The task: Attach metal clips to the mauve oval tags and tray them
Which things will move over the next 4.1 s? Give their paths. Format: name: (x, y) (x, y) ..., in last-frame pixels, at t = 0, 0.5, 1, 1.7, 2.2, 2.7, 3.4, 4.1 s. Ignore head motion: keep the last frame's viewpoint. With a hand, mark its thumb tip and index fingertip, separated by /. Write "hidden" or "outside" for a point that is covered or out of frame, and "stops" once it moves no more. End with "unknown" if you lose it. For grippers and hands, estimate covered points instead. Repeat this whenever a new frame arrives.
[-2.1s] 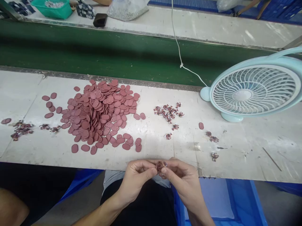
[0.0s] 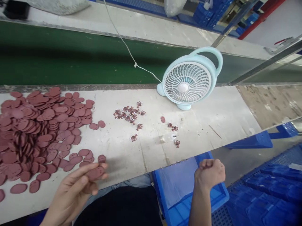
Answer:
clear glue bottle: (167, 139) (168, 141) (155, 166) (155, 173) (157, 175) (168, 154) (166, 139) (166, 139)
mauve oval tag: (95, 173) (113, 178) (114, 177) (114, 178) (114, 179) (113, 179) (101, 176) (109, 177)
small metal clip: (134, 137) (134, 137) (134, 137) (134, 137) (134, 137) (134, 137) (134, 137) (124, 173)
left hand: (90, 171)/(95, 164) (114, 184)/(119, 167) (115, 180)/(115, 177) (116, 180)/(119, 170) (116, 181)/(119, 171) (115, 182)/(115, 173) (101, 177)/(104, 170) (110, 183)/(111, 175)
right hand: (217, 159)/(206, 156) (171, 135)/(161, 136) (143, 170)/(137, 162) (139, 175)/(138, 166) (142, 176)/(139, 168) (166, 152)/(155, 154) (133, 144)/(132, 139) (120, 182)/(115, 177)

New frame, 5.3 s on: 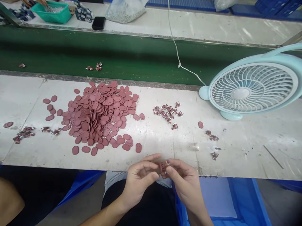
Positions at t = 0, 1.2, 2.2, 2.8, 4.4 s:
clear glue bottle: (203, 148) (203, 148) (207, 148) (179, 165) hidden
mauve oval tag: hidden (143, 168) (155, 164) hidden (158, 170)
left hand: (157, 173)/(157, 168) (145, 163)/(144, 160) (151, 165)/(158, 155) (163, 174)/(173, 176) (157, 170)/(159, 163)
right hand: (168, 167)/(166, 163) (220, 174)/(223, 174) (215, 146)/(206, 142) (188, 157)/(169, 160) unknown

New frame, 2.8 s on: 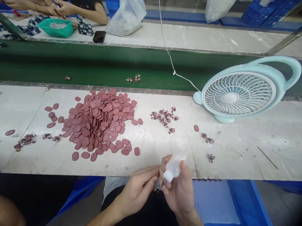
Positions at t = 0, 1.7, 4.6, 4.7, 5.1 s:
clear glue bottle: (175, 167) hidden hidden hidden (202, 148)
mauve oval tag: hidden (155, 172) hidden (111, 161) (144, 166)
small metal clip: (67, 78) (67, 78) hidden (78, 59) (147, 166)
left hand: (160, 176)/(169, 178) (154, 173)/(156, 166) unknown

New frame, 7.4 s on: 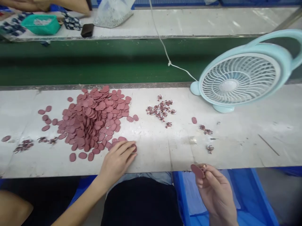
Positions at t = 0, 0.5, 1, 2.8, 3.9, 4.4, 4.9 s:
clear glue bottle: (199, 139) (199, 139) (199, 139) (194, 178) (200, 139) (195, 140) (195, 140)
mauve oval tag: (197, 171) (244, 182) hidden hidden hidden hidden hidden
mauve oval tag: (134, 149) (135, 150) hidden (156, 166) (149, 161) (136, 156) (132, 156)
bunch of small metal clips: hidden hidden hidden hidden (158, 116) (161, 110) (157, 142)
left hand: (133, 156)/(137, 149) (140, 155)/(140, 149) unknown
right hand: (204, 171)/(202, 167) (242, 174)/(241, 174) unknown

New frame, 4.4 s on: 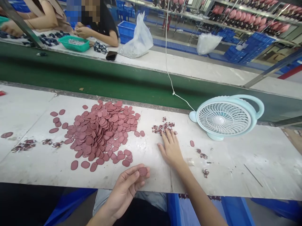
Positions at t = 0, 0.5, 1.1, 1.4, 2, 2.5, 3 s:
mauve oval tag: (143, 171) (138, 170) (141, 174) (149, 179) (156, 183) stops
bunch of small metal clips: (168, 131) (161, 160) stops
small metal clip: hidden hidden (163, 150) (159, 180) stops
left hand: (140, 171)/(143, 166) (137, 169)/(139, 165) (139, 174)/(143, 168) (147, 181)/(149, 173) (155, 188)/(155, 180) (156, 186)/(156, 187) (156, 187)/(155, 190)
right hand: (160, 143)/(161, 133) (164, 166)/(162, 156) (165, 151)/(163, 150) (159, 180)/(156, 174) (160, 188)/(155, 183) stops

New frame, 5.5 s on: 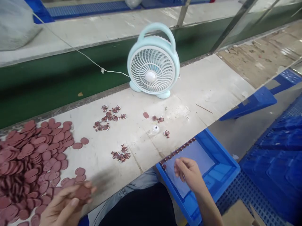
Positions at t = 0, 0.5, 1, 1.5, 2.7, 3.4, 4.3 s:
clear glue bottle: (153, 131) (151, 139) (139, 165) (133, 185) (123, 185) (111, 150) (111, 150)
mauve oval tag: (83, 193) (107, 187) (106, 187) (106, 188) (108, 187) (97, 186) (99, 193)
small metal clip: hidden hidden (113, 152) (113, 152) (113, 152) (113, 153) (96, 191)
left hand: (81, 191)/(79, 187) (101, 190)/(102, 182) (102, 185)/(108, 177) (101, 196)/(109, 178) (103, 192)/(111, 177) (94, 189)/(100, 178) (97, 199)/(99, 183)
right hand: (175, 158)/(172, 168) (150, 131)/(140, 136) (126, 174)/(125, 163) (117, 190)/(118, 173) (125, 183)/(125, 172) (116, 155)/(122, 155) (103, 193)/(97, 188)

